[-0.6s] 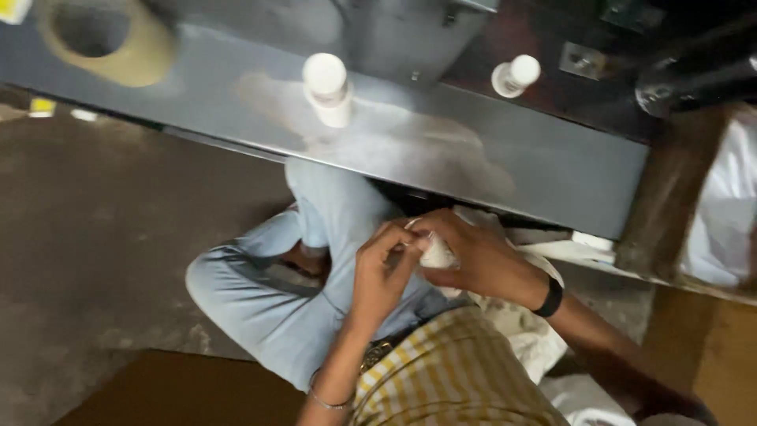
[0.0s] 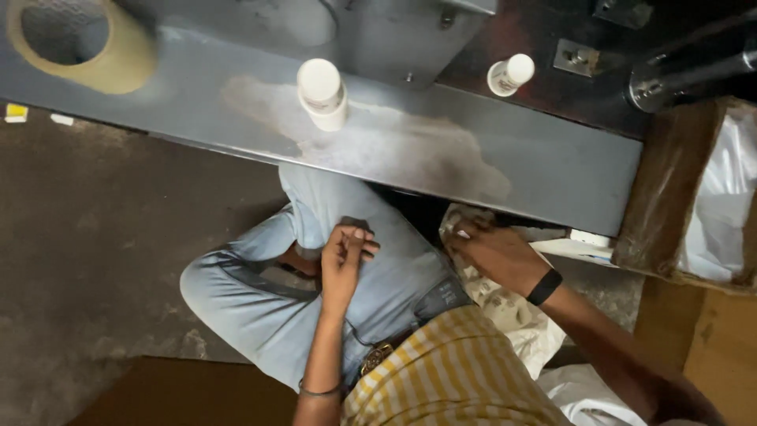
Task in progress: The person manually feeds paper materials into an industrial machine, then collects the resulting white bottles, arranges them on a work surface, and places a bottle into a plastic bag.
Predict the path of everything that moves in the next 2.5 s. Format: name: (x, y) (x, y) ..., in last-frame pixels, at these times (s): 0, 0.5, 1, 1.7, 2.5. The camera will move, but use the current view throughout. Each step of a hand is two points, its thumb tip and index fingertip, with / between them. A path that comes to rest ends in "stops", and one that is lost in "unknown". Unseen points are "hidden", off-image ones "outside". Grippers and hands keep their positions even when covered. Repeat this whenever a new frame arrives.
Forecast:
large white plastic sack: (517, 317) (517, 317) (517, 317) (536, 342) (518, 329)
left hand: (358, 232)/(366, 234) (349, 232)/(356, 232) (343, 233)/(353, 231) (334, 225)/(342, 224) (332, 224)/(341, 222)
right hand: (467, 255)/(454, 245) (453, 242)/(441, 231) (453, 240)/(442, 231) (577, 330)/(555, 307) (479, 277)/(466, 265)

